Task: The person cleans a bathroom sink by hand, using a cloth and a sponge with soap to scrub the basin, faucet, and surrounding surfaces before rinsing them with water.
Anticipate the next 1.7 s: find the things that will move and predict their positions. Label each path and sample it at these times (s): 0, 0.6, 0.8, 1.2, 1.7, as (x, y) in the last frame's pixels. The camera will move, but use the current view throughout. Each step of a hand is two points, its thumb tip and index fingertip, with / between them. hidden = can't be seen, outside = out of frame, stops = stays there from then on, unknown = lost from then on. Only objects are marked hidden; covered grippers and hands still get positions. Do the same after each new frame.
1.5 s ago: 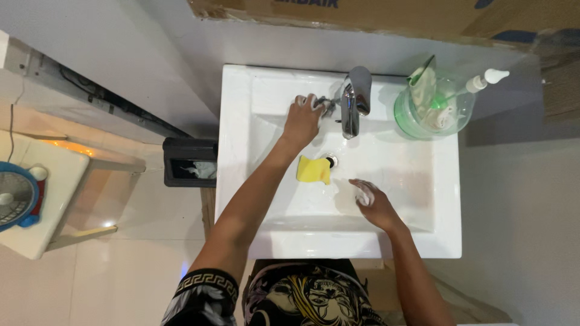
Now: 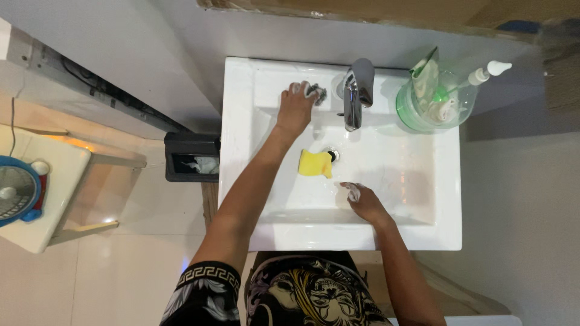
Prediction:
dark gray soapy scouring sponge: (315, 93) (328, 104) (326, 122) (305, 136) (308, 96)
left hand: (306, 105)/(317, 94) (314, 120)/(327, 107) (310, 136)/(325, 126) (289, 148)/(299, 127) (246, 113)/(235, 91)
right hand: (351, 197)/(343, 185) (349, 197)/(340, 186) (343, 177)/(338, 160) (302, 144)/(306, 127) (308, 118)/(303, 96)

